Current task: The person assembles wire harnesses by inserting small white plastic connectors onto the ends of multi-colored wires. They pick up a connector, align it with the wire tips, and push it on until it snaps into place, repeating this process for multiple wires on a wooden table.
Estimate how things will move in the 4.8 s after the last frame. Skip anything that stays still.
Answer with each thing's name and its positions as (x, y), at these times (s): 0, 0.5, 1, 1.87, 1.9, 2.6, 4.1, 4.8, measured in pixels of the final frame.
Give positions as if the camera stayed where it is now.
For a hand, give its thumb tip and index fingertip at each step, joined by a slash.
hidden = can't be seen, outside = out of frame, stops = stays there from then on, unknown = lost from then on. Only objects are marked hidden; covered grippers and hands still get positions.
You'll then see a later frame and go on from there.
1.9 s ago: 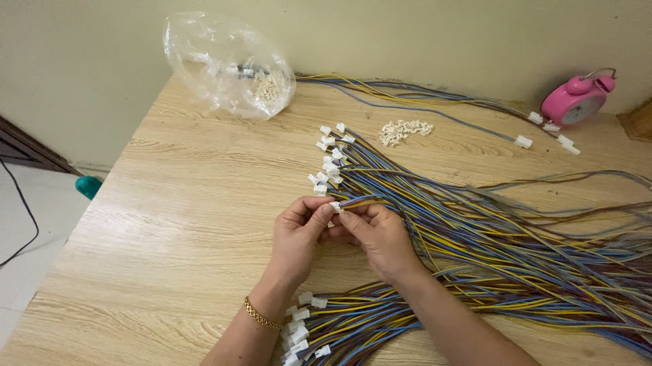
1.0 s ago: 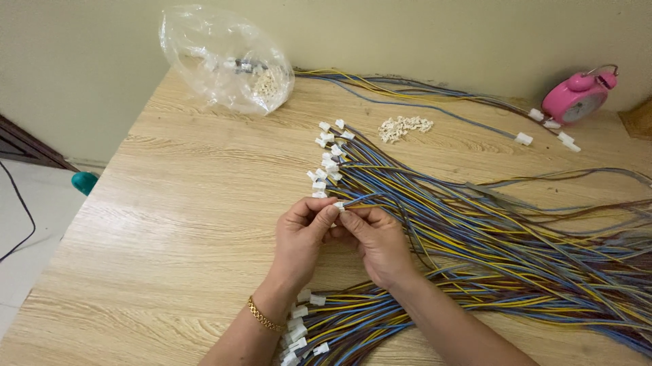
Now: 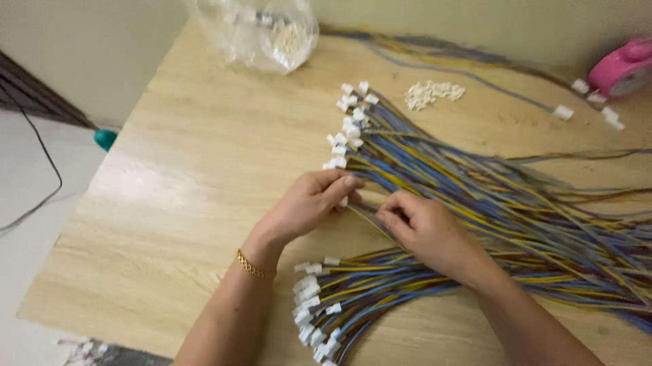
wire harness with white connector: (346, 203) (354, 186) (350, 177) (348, 181) (348, 180) (348, 179) (347, 180) (359, 185)
small white plastic clip: hidden hidden hidden hidden hidden (421, 111) (374, 194) (362, 194)
left hand: (352, 182)/(361, 186) (348, 186)/(359, 178) (350, 181)/(361, 176) (346, 182)/(354, 175) (346, 182)/(354, 175) (347, 181)/(355, 176) (346, 181)/(353, 173) (353, 189)/(358, 180)
right hand: (382, 216)/(385, 216) (374, 202)/(374, 194) (374, 173)/(374, 167) (443, 121)/(428, 118) (447, 119)/(435, 118) (422, 115)/(426, 114) (378, 198)/(367, 187) (374, 192)/(369, 193)

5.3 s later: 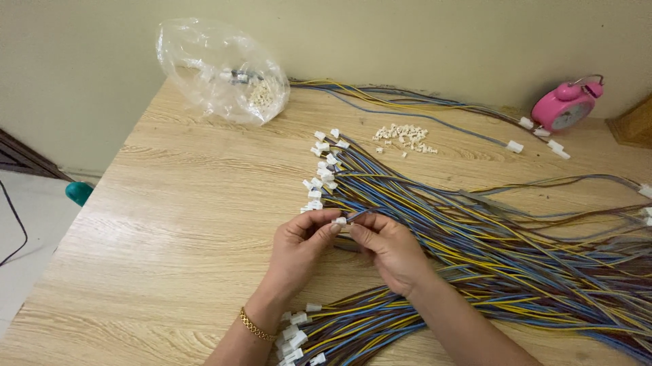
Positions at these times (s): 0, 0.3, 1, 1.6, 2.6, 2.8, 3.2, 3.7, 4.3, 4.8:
small white plastic clip: (404, 155) (404, 155) (404, 155) (404, 155) (404, 158) (396, 169) (380, 190) (348, 232) (346, 230) (334, 233)
left hand: (334, 228)/(338, 215) (335, 227)/(339, 217) (332, 226)/(336, 217) (334, 228)/(340, 221) (325, 221)/(328, 214) stops
right hand: (355, 227)/(351, 224) (351, 228)/(348, 223) (353, 225)/(347, 220) (354, 226)/(350, 231) (402, 163)/(408, 154) (401, 160)/(407, 159) (393, 171)/(389, 176) (354, 235)/(346, 224) (356, 232)/(349, 227) (337, 241)/(330, 232)

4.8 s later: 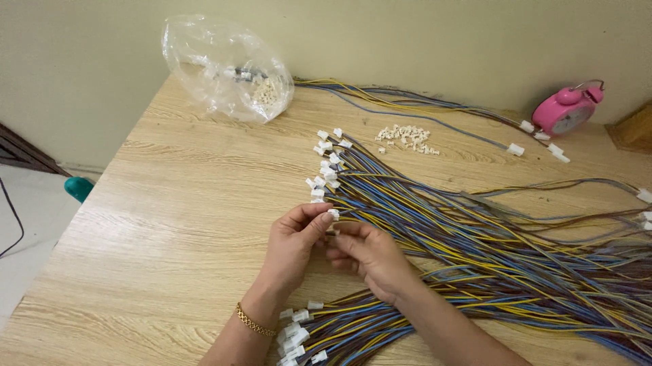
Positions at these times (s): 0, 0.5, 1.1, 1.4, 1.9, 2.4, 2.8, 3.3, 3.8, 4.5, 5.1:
wire harness with white connector: hidden hidden hidden hidden hidden (342, 297) (323, 232) (325, 210) stops
left hand: (329, 218)/(332, 209) (336, 223)/(340, 215) (333, 224)/(337, 217) (334, 223)/(338, 215) (332, 221)/(335, 215) (324, 204)/(324, 195) (318, 206)/(341, 216) (323, 212)/(328, 209) (320, 214)/(328, 204) (318, 211)/(324, 204) (322, 212)/(322, 209)
right hand: (339, 240)/(332, 231) (353, 226)/(346, 225) (351, 226)/(346, 228) (354, 226)/(348, 227) (352, 225)/(343, 228) (345, 302)/(351, 294) (358, 240)/(364, 243) (348, 232)/(347, 224) (349, 228)/(343, 235) (349, 218)/(347, 212) (344, 207)/(349, 214)

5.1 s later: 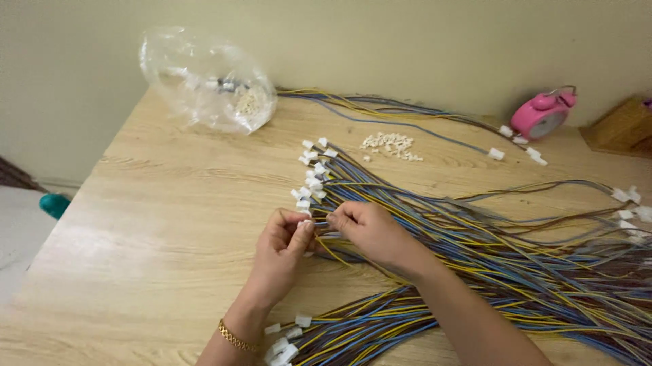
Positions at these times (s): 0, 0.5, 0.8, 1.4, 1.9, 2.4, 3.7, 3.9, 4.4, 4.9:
wire harness with white connector: (309, 223) (308, 225) (308, 225) (307, 219) (310, 220) (322, 226) (319, 224) stops
small white plastic clip: (367, 158) (362, 177) (359, 188) (353, 211) (327, 240) (337, 227) stops
right hand: (332, 218)/(337, 225) (367, 158)/(368, 155) (375, 159)/(380, 159) (361, 213)/(359, 210) (331, 246)/(326, 237) (337, 234)/(336, 228) (332, 242)/(330, 234) (333, 240)/(331, 233) (338, 236)/(334, 232) (349, 227)/(338, 226)

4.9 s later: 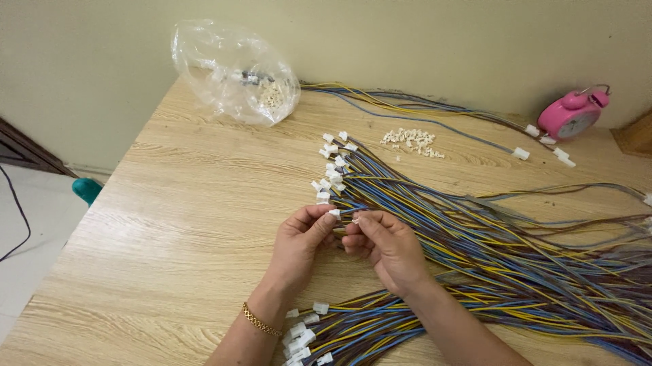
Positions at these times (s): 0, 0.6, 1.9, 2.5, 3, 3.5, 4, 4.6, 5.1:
wire harness with white connector: (336, 212) (339, 214) (345, 219) (350, 221) (348, 220) (346, 221) (347, 221) (338, 214) (329, 211)
left hand: (332, 217)/(334, 211) (334, 219)/(337, 213) (339, 223)/(344, 215) (343, 226)/(347, 221) (339, 224)/(344, 219) (342, 225)/(345, 220) (342, 227)/(345, 221) (328, 216)/(333, 211) (320, 213)/(325, 210)
right hand: (368, 219)/(357, 218) (356, 228)/(353, 220) (357, 223)/(351, 222) (359, 225)/(354, 222) (361, 223)/(351, 224) (358, 223)/(351, 230) (358, 225)/(350, 230) (369, 223)/(354, 221) (408, 159)/(409, 154)

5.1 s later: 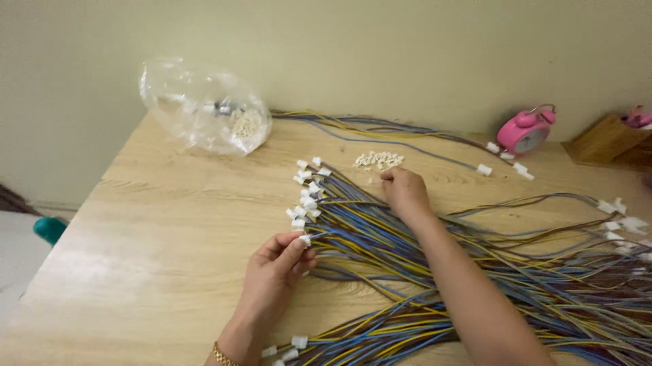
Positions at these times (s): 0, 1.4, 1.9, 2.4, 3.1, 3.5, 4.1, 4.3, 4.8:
wire harness with white connector: (307, 239) (309, 239) (317, 241) (319, 245) (316, 246) (315, 243) (306, 243) stops
wire harness with white connector: hidden (299, 346) (299, 346) (299, 346) (299, 346) (299, 346) (299, 346) (300, 346) (315, 314)
small white plastic clip: (382, 179) (311, 266) hidden hidden hidden hidden hidden hidden hidden
left hand: (298, 241)/(303, 238) (301, 242)/(305, 234) (311, 249)/(313, 241) (315, 251)/(316, 244) (309, 252)/(312, 244) (309, 250)/(311, 244) (300, 231)/(300, 221) (308, 237)/(311, 230) (269, 359)/(276, 341)
right hand: (382, 182)/(383, 176) (317, 269)/(306, 265) (333, 243)/(326, 242) (328, 247)/(321, 243) (329, 248)/(322, 248) (324, 246)/(317, 249) (321, 347)/(326, 329) (320, 348)/(323, 332) (326, 317)/(328, 311)

